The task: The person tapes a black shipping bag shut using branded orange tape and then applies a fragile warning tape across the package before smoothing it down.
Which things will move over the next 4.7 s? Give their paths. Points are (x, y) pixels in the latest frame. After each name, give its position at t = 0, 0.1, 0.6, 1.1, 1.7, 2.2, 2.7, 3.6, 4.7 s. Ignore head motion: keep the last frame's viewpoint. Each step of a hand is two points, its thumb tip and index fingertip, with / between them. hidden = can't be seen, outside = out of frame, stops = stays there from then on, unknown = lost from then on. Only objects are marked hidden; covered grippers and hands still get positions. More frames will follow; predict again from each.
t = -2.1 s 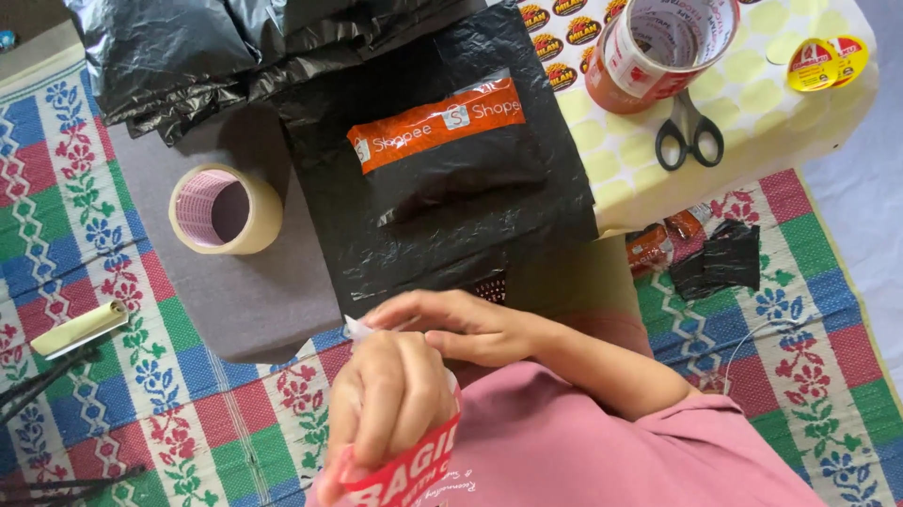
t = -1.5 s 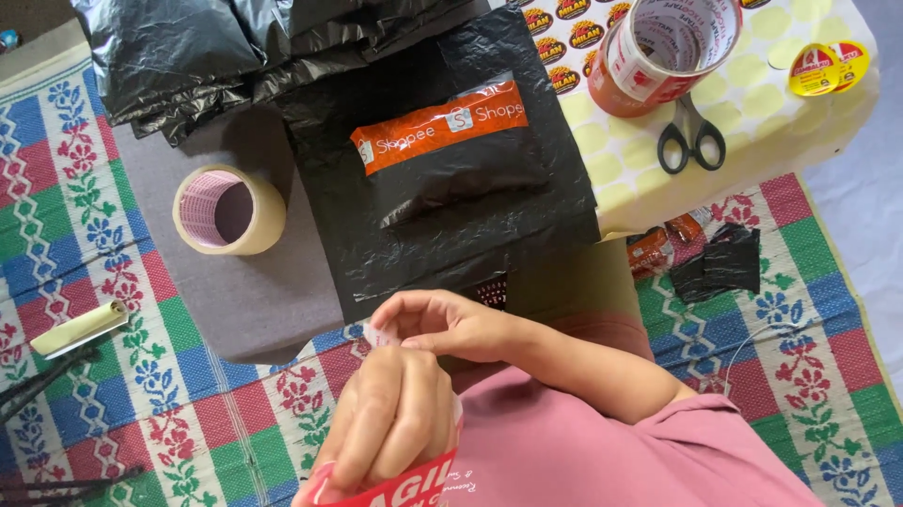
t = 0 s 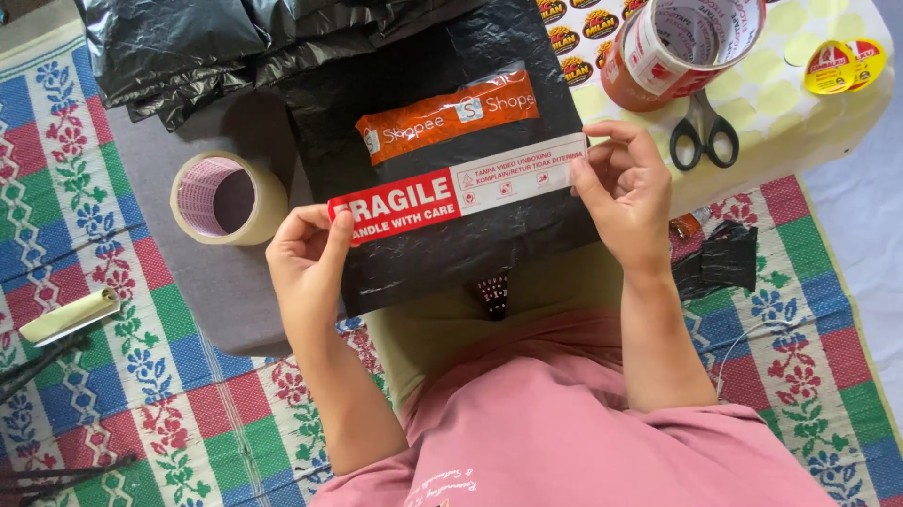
red and white fragile tape strip: (457, 189) (456, 183) (448, 157) stops
left hand: (346, 212)/(341, 223) (347, 204)/(342, 216) (340, 180)/(337, 190) (344, 175)/(346, 186) (347, 177)/(346, 184) (352, 174)/(352, 182) (341, 174)/(348, 185) (342, 169)/(347, 179) (350, 173)/(350, 181)
right hand: (576, 161)/(588, 130) (575, 153)/(587, 121) (560, 123)/(571, 101) (567, 123)/(567, 105) (570, 124)/(568, 113) (573, 122)/(569, 113) (571, 122)/(566, 114) (569, 120)/(563, 113) (571, 125)/(562, 122)

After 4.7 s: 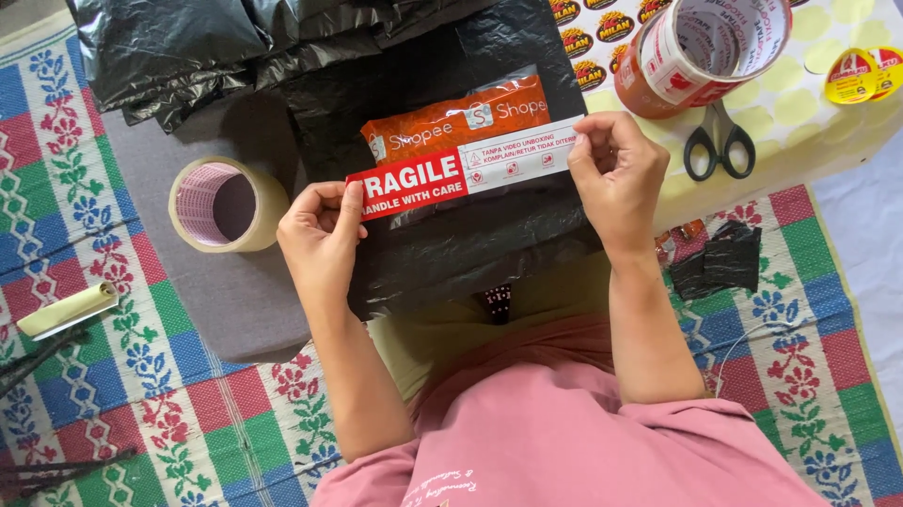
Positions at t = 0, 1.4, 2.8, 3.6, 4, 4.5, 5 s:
right hand: (586, 136)/(577, 133) (558, 139)/(587, 80) (552, 127)/(582, 75) (543, 120)/(566, 74) (556, 108)/(563, 73) (571, 107)/(570, 80) (561, 110)/(569, 78)

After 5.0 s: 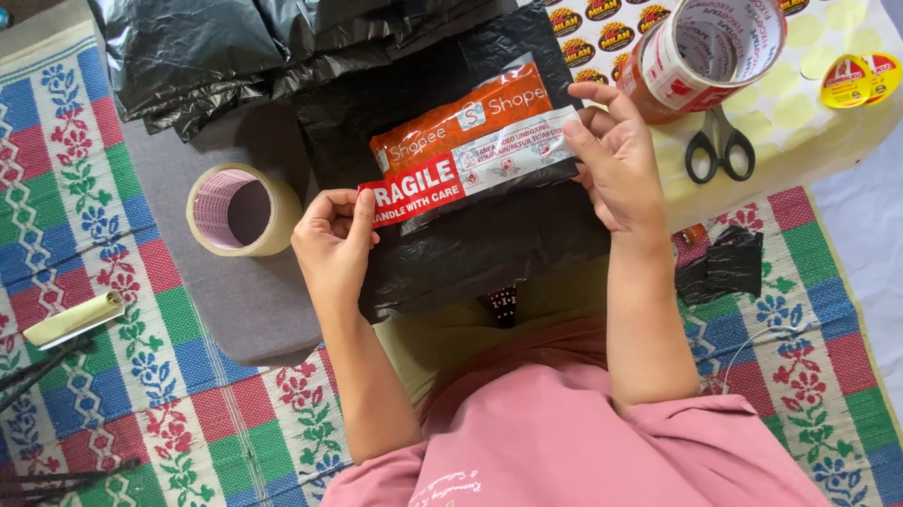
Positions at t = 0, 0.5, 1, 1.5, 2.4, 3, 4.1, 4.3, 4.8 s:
red and white fragile tape strip: (468, 166) (470, 166) (470, 162) (473, 168) (467, 182) (483, 200) (464, 207) (453, 213) (443, 220)
black package with orange Shopee tape: (468, 145) (472, 145) (469, 141) (474, 146) (466, 151) (473, 164) (453, 173) (438, 175) (431, 175)
left hand: (368, 192)/(368, 203) (367, 192)/(366, 203) (366, 193)/(366, 204) (365, 194)/(365, 204) (347, 193)/(348, 206) (347, 214)/(364, 212) (381, 229)/(379, 199) (360, 230)/(364, 206) (354, 240)/(361, 213)
right hand: (566, 121)/(573, 90) (568, 123)/(579, 90) (550, 134)/(578, 79) (544, 138)/(574, 78) (554, 153)/(581, 74) (577, 155)/(585, 94) (544, 173)/(563, 97) (581, 175)/(551, 114) (551, 158)/(536, 168)

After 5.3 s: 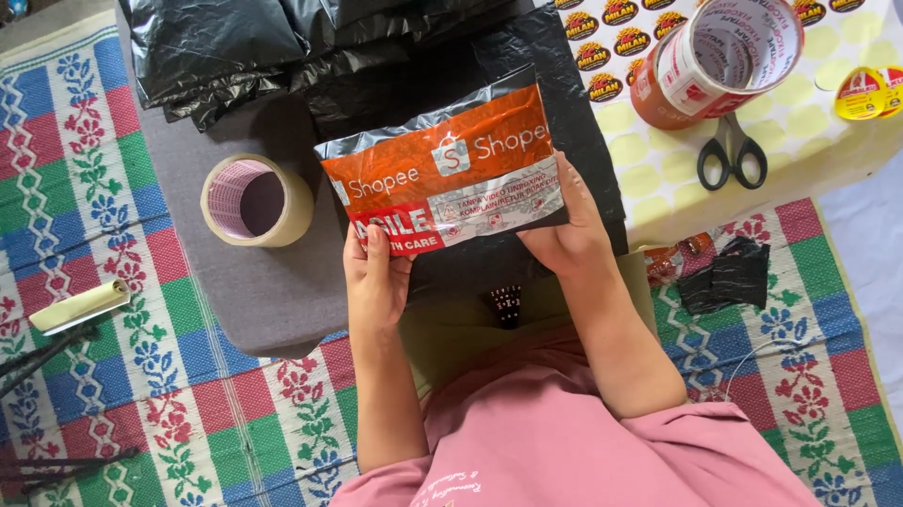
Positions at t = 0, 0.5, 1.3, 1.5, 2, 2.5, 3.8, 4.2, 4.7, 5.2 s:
red and white fragile tape strip: (454, 213) (460, 212) (476, 217) (482, 217) (499, 227) (498, 245) outside outside outside outside
black package with orange Shopee tape: (444, 169) (450, 171) (469, 184) (473, 182) (480, 188) (479, 205) (583, 7) outside outside outside
left hand: (370, 228)/(375, 204) (375, 227)/(377, 203) (386, 221)/(402, 191) (388, 228)/(403, 194) (389, 214)/(397, 182) (375, 191)/(373, 151) (447, 213)/(431, 171) stops
right hand: (558, 161)/(534, 149) (534, 150)/(512, 142) (543, 151)/(534, 137) (550, 150)/(537, 139) (565, 153)/(546, 147) (549, 189)/(539, 139) (668, 47)/(621, 20) outside outside outside

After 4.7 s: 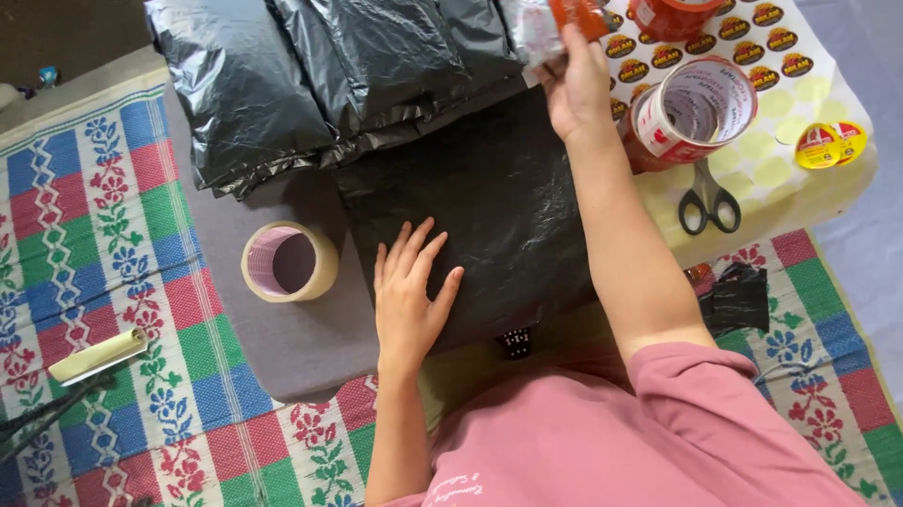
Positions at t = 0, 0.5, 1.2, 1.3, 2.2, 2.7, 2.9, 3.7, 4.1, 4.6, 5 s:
red and white fragile tape strip: (533, 28) (540, 35) (543, 44) (543, 44) (543, 44) (543, 44) (543, 44) (543, 44) hidden hidden hidden
black package with orange Shopee tape: (553, 23) (562, 31) (562, 44) (562, 44) (562, 44) (562, 44) (562, 44) (562, 44) hidden hidden hidden
plain black package: (473, 35) (473, 35) (473, 35) (468, 38) (474, 54) (463, 101) (470, 164) (489, 229) (489, 228) stops
left hand: (458, 268)/(445, 235) (457, 265)/(446, 234) (449, 263)/(441, 233) (443, 261)/(439, 234) (445, 260)/(439, 236) (420, 258)/(431, 234) (398, 269)/(399, 237) (460, 268)/(441, 239) (455, 263)/(435, 231) (432, 259)/(424, 235) (393, 265)/(389, 247)
right hand: (568, 29)/(568, 35) (555, 52)/(634, 11) (459, 79)/(473, 56) (452, 89)/(458, 59) (547, 37)/(586, 4) (547, 28)/(555, 14) (528, 90)/(530, 46) (509, 167)/(503, 132) (541, 206)/(541, 161) (589, 160)/(591, 148) (664, 143)/(682, 132)

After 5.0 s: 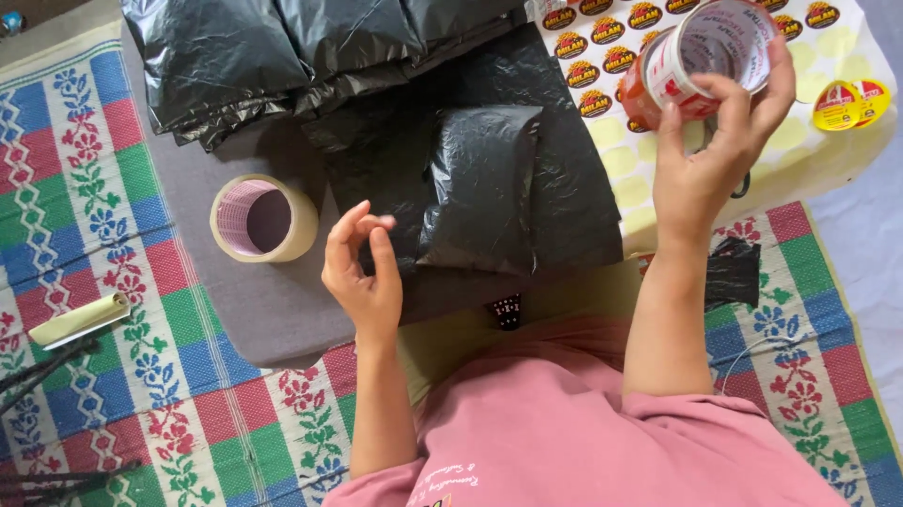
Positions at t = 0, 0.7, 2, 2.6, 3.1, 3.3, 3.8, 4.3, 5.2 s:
red and white fragile tape roll: (714, 56) (466, 186) (444, 159) (444, 165) (445, 169) (444, 169) (449, 164) (445, 173) (461, 197)
left hand: (372, 228)/(368, 208) (464, 253)/(391, 167) (440, 211)/(416, 194) (424, 209)/(414, 210) (421, 210)/(419, 216) (424, 213)/(416, 218) (422, 205)/(415, 205) (402, 215)/(405, 219) (408, 219)/(407, 220)
right hand: (674, 99)/(696, 84) (492, 226)/(497, 183) (466, 202)/(470, 189) (462, 207)/(466, 192) (462, 208)/(469, 196) (460, 210)/(469, 196) (461, 206)/(469, 193) (477, 221)/(498, 138) (475, 252)/(491, 141)

